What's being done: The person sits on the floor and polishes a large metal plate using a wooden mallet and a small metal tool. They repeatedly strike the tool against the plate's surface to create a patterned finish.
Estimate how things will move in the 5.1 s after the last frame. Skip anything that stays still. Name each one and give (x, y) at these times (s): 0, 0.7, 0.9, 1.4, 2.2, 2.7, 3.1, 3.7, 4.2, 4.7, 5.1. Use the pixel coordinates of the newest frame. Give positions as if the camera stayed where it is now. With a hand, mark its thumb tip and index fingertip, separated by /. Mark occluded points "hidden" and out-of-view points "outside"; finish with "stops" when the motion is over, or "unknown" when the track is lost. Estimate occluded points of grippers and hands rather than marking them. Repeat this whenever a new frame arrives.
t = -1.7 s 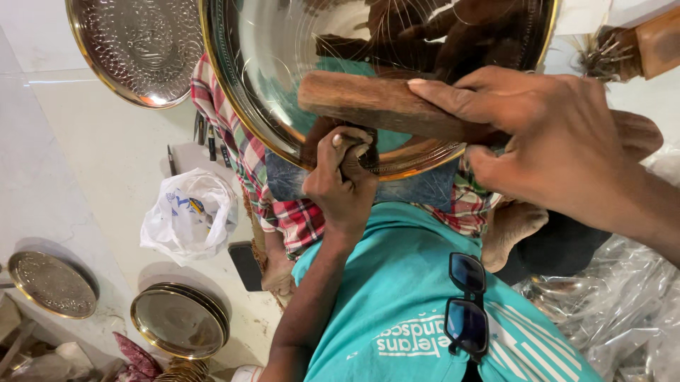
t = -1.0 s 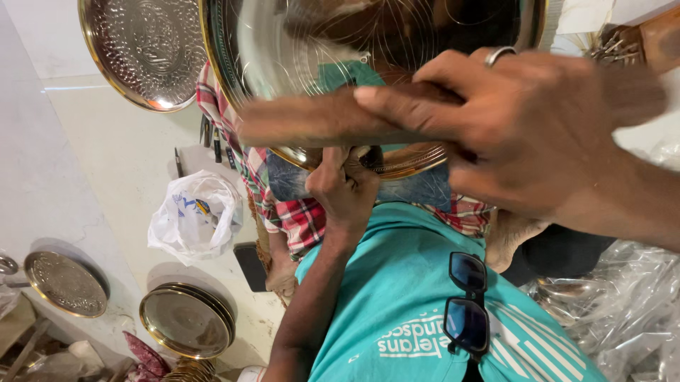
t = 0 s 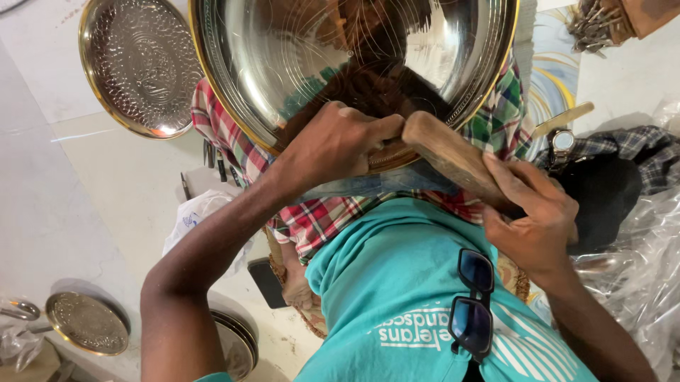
wooden mallet stick: (480, 175) (483, 179) (506, 198) (493, 156) (480, 163) (469, 163) (453, 119) (431, 62) (409, 68) (439, 60) (433, 78)
small metal punch tool: (390, 141) (409, 147) (410, 149) (397, 135) (395, 142) (396, 140) (350, 134) (341, 148) (336, 144) (340, 159) (332, 145)
left hand: (374, 143)/(399, 130) (382, 129)/(422, 131) (379, 133)/(417, 135) (367, 133)/(402, 121) (365, 126)/(406, 123) (365, 134)/(393, 124) (344, 152)/(355, 117) (349, 156)/(332, 138) (337, 153)/(321, 129) (341, 152)/(332, 134) (327, 156)/(324, 131)
right hand: (492, 201)/(499, 156) (479, 214)/(501, 178) (482, 212)/(503, 190) (481, 196)/(497, 154) (479, 200)/(494, 161) (478, 183)/(501, 152) (499, 154)/(467, 98) (445, 112)/(354, 63) (413, 96)/(327, 62) (407, 116)/(320, 81) (441, 110)/(359, 72)

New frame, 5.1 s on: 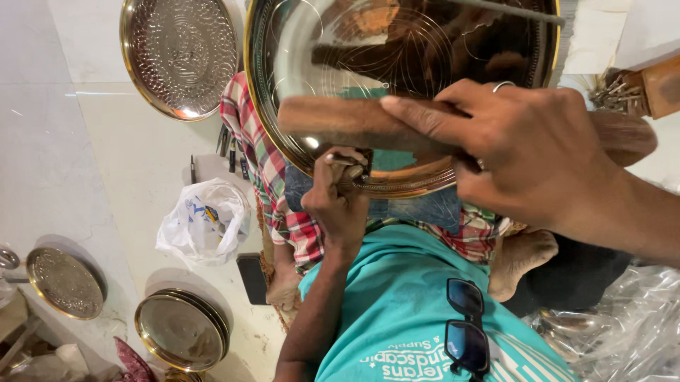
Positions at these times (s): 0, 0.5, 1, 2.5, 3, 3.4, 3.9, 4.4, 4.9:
wooden mallet stick: (462, 127) (479, 110) (519, 103) (501, 211) (487, 146) (459, 130) (473, 125) (502, 176) (539, 198)
small metal punch tool: (350, 166) (351, 170) (363, 153) (407, 152) (375, 145) (364, 149) (374, 150) (391, 145) (305, 127)
left hand: (342, 175)/(345, 151) (350, 177)/(349, 163) (372, 152)/(373, 129) (389, 140)/(430, 144) (369, 158)/(382, 130) (361, 160)/(360, 136) (368, 166)/(377, 126) (368, 161)/(395, 136) (319, 113)/(319, 111)
right hand: (464, 157)/(394, 107) (448, 155)/(376, 112) (487, 164)/(507, 104) (476, 230)/(509, 204) (496, 198)/(496, 137) (485, 175)/(448, 116) (480, 185)/(497, 105) (501, 213)/(525, 162) (491, 207)/(504, 197)

